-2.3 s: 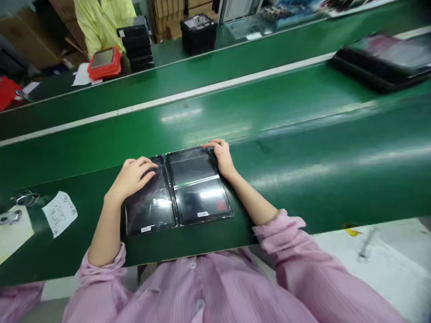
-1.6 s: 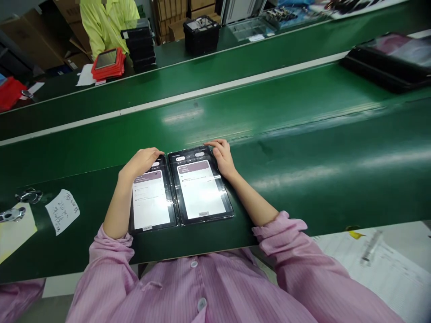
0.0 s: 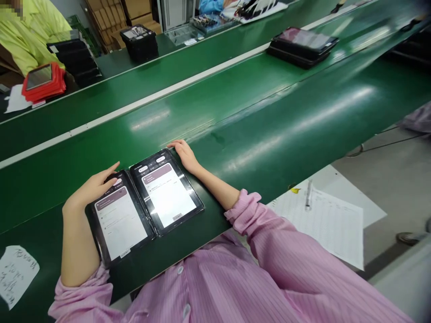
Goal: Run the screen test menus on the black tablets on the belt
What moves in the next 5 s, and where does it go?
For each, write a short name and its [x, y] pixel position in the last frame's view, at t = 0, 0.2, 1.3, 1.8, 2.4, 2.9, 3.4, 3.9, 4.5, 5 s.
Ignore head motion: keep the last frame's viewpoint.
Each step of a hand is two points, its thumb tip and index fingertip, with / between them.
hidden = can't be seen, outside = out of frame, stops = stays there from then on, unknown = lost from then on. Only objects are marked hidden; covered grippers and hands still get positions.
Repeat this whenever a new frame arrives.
left hand: [119, 177]/[118, 162] [120, 180]/[120, 163] [125, 201]/[120, 172] [129, 197]/[126, 173] [127, 194]/[135, 186] [129, 194]/[133, 181] [130, 194]/[134, 182] [85, 189]/[95, 187] [90, 192]/[92, 190] [88, 191]/[90, 190]
right hand: [178, 144]/[167, 147] [172, 153]/[162, 154] [173, 174]/[170, 151] [176, 170]/[176, 160] [176, 171]/[177, 164] [176, 170]/[174, 160] [177, 170]/[175, 161] [179, 160]/[179, 156] stops

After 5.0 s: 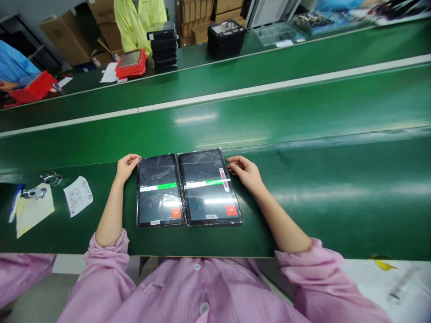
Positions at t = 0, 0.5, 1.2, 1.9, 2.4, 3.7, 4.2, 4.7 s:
left hand: [140, 159]/[140, 159] [140, 160]/[141, 158] [141, 160]/[141, 155] [137, 191]/[131, 175] [133, 202]/[129, 183] [183, 165]/[182, 157] [138, 145]/[147, 147] [129, 150]/[144, 152]
right hand: [229, 165]/[227, 161] [229, 165]/[227, 161] [229, 166]/[227, 161] [229, 168]/[224, 165] [201, 206]/[194, 204] unknown

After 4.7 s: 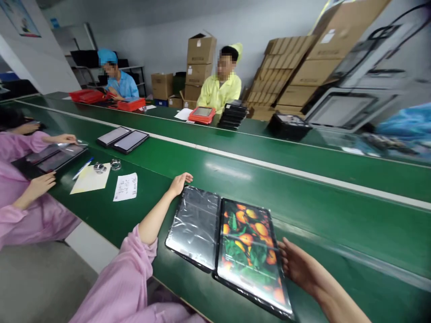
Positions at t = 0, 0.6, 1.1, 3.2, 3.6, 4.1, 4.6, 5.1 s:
black tablet: [195, 225] [195, 225] [188, 256] [210, 254] [214, 255] [218, 261] [217, 262] [216, 264]
black tablet: [251, 251] [264, 262] [199, 219] [228, 227] [231, 228] [232, 234] [230, 233] [228, 231]
left hand: [185, 172]/[192, 179] [182, 171]/[192, 179] [178, 168]/[193, 178] [198, 176]/[209, 175] [202, 177]/[212, 177] stops
right hand: [279, 238]/[278, 247] [281, 249]/[268, 247] [220, 205]/[214, 202] unknown

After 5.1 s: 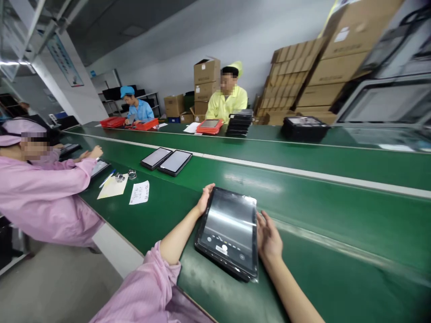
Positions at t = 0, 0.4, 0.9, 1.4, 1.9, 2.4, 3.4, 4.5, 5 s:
black tablet: [222, 266] [222, 265] [223, 262] [222, 262] [222, 263] [224, 263] [346, 225] stops
black tablet: [229, 230] [229, 227] [229, 226] [229, 227] [229, 227] [231, 225] [339, 190] stops
black tablet: [176, 161] [176, 161] [176, 161] [176, 161] [176, 161] [176, 161] [176, 161] [214, 167] [226, 171]
left hand: [205, 183]/[215, 185] [204, 184]/[215, 185] [204, 184]/[215, 186] [205, 183]/[215, 186] [206, 184]/[215, 186] [204, 185]/[211, 186] [243, 212]/[227, 187] [198, 179]/[208, 180] [220, 182]/[226, 186]
right hand: [266, 218]/[262, 212] [267, 219]/[262, 213] [267, 220]/[262, 214] [265, 219]/[263, 213] [266, 220]/[262, 214] [266, 220]/[264, 215] [303, 242]/[309, 239] [271, 231]/[279, 252] [275, 225]/[273, 241]

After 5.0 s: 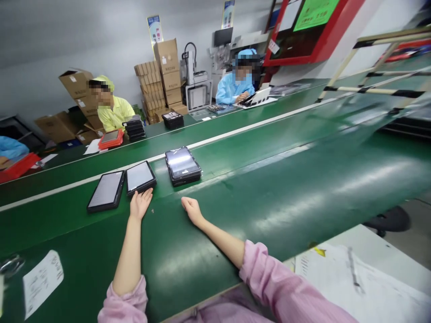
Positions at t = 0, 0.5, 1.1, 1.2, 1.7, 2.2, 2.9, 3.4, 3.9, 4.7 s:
black tablet: [140, 177] [162, 211] [164, 215] [164, 215] [164, 212] [178, 222] [198, 237] [194, 236] stops
black tablet: [106, 190] [106, 190] [115, 188] [117, 188] [120, 183] [129, 190] [141, 246] [147, 248] [146, 250] [144, 251]
left hand: [139, 190]/[145, 190] [170, 237]/[179, 228] [105, 207]/[110, 202] [102, 206]/[110, 198] [106, 202]/[115, 196] [115, 207]/[130, 200] [133, 297]/[142, 281] [131, 319]/outside [149, 297]/[121, 270] [150, 300]/[132, 273]
right hand: [181, 197]/[186, 208] [187, 192]/[177, 201] stops

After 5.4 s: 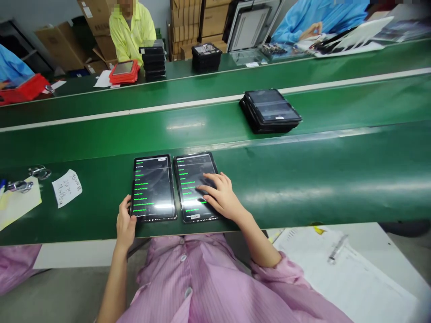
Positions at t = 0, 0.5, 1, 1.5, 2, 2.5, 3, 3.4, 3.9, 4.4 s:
black tablet: [153, 188] [153, 188] [153, 188] [153, 188] [153, 188] [153, 188] [153, 188] [153, 188] [153, 188] [157, 195]
left hand: [134, 215]/[128, 196] [129, 211]/[131, 194] [127, 210]/[130, 191] [139, 200]/[137, 186] [144, 178]/[141, 165] [164, 155]/[169, 157] [164, 158]/[166, 158] [161, 158]/[166, 158] [162, 157]/[166, 158] [169, 152]/[169, 164]
right hand: [203, 194]/[197, 188] [202, 197]/[196, 189] [205, 194]/[202, 184] [203, 194]/[199, 182] [199, 186]/[194, 176] [211, 149]/[201, 152] [207, 153]/[200, 154] [212, 148]/[204, 155] stops

